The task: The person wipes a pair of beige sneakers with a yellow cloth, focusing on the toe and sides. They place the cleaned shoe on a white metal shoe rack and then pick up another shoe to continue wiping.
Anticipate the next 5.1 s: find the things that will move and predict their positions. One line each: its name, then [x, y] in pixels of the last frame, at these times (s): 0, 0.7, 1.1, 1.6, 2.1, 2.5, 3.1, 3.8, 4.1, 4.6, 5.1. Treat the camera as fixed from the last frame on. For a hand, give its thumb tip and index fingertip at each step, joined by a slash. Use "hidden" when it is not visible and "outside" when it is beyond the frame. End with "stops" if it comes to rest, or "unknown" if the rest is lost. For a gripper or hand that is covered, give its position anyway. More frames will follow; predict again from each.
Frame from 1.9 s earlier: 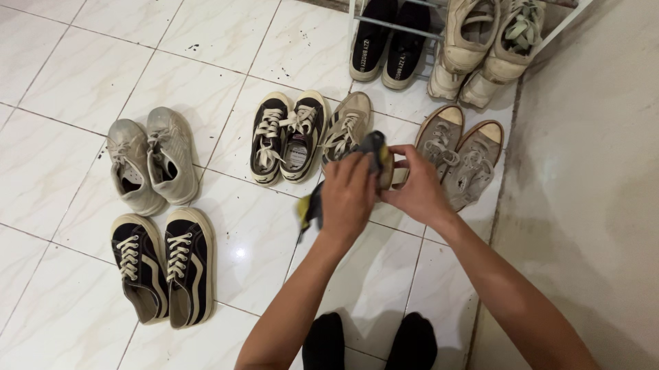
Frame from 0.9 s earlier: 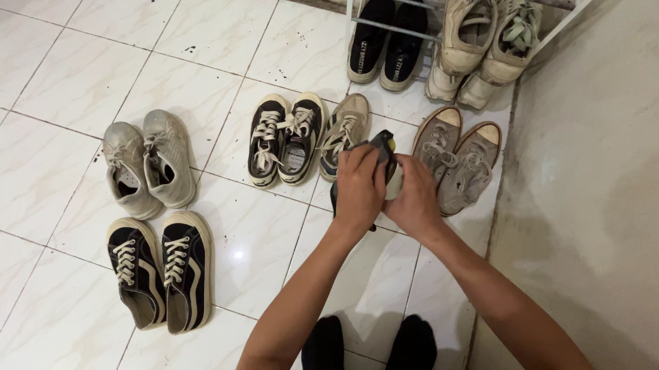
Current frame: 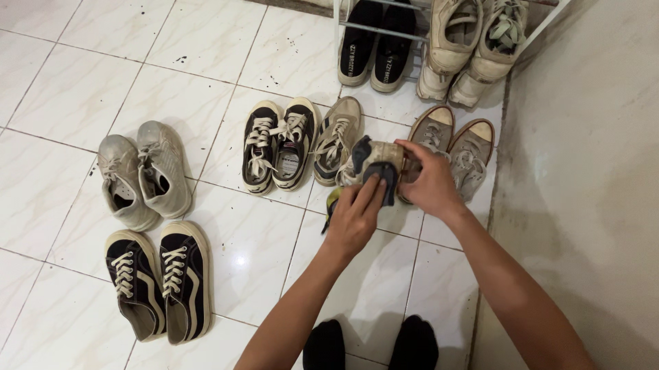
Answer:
yellow and gray cloth: [369, 179] [367, 167] [366, 157] [370, 172] [366, 191] [346, 163] [367, 149] [374, 152] [370, 155] [370, 145] [394, 157]
beige sneaker with dark stripes: [377, 161] [382, 175] [388, 167] [376, 161] [395, 163] [401, 142] [396, 162] [389, 152] [383, 160] [391, 160] [406, 158]
left hand: [373, 199]/[382, 177] [363, 164]/[367, 153] [365, 176]/[369, 155] [385, 189]/[391, 168] [389, 132]/[393, 123] [400, 129]/[403, 97] [386, 170]/[391, 143] [378, 182]/[389, 160] [368, 148]/[372, 129] [375, 169]/[385, 150] [387, 147]/[399, 124]
right hand: [392, 183]/[394, 142] [384, 196]/[386, 151] [383, 186]/[392, 142] [391, 176]/[397, 141] [384, 179]/[399, 135] [388, 159]/[389, 123] [387, 177]/[389, 138] [398, 172]/[398, 131] [382, 179]/[383, 137] [381, 177]/[388, 136] [395, 179]/[416, 138]

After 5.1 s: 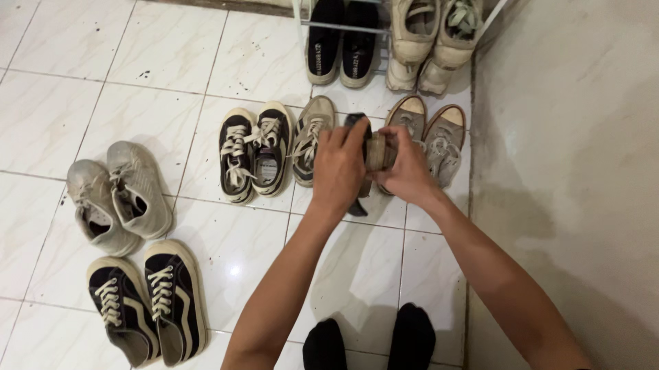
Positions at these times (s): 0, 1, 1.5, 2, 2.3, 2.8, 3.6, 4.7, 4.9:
yellow and gray cloth: [361, 154] [361, 149] [357, 147] [352, 173] [353, 151] [362, 160] [365, 153] [358, 152] [357, 145]
beige sneaker with dark stripes: [376, 154] [382, 155] [381, 158] [368, 169] [378, 161] [374, 166] [374, 167] [377, 153] [374, 162]
left hand: [354, 145]/[363, 121] [366, 178]/[379, 155] [364, 173]/[373, 150] [358, 145]/[363, 127] [358, 183]/[366, 160] [362, 154]/[365, 131] [359, 151]/[365, 129] [358, 179]/[368, 161] [355, 157]/[359, 140]
right hand: [367, 175]/[384, 133] [378, 177]/[383, 139] [373, 170]/[377, 135] [359, 189]/[366, 151] [368, 172]/[376, 138] [368, 186]/[379, 144] [375, 183]/[378, 145] [382, 169]/[390, 128] [370, 179]/[380, 138]

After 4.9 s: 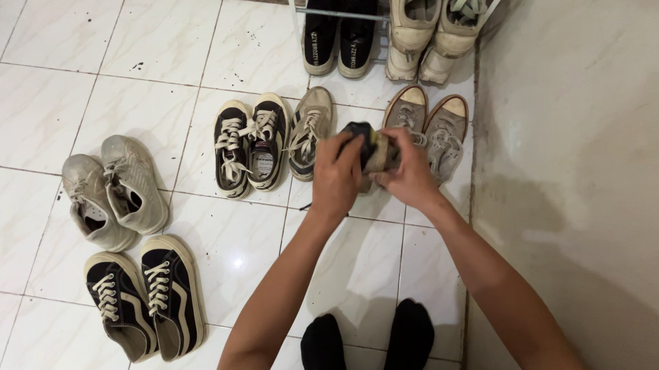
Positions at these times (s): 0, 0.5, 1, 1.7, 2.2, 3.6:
yellow and gray cloth: [357, 141] [340, 155] [309, 188] [296, 215] [306, 213] [278, 227]
beige sneaker with dark stripes: [376, 157] [366, 156] [353, 177] [343, 203] [350, 200] [344, 204]
left hand: [355, 153]/[359, 136] [334, 166]/[334, 155] [298, 168]/[301, 167] [284, 195]/[284, 193] [299, 194]/[300, 193] [307, 211]/[308, 198]
right hand: [371, 175]/[382, 133] [366, 173]/[380, 127] [378, 197]/[378, 158] [380, 214]/[372, 187] [360, 200]/[366, 190] [358, 205]/[368, 191]

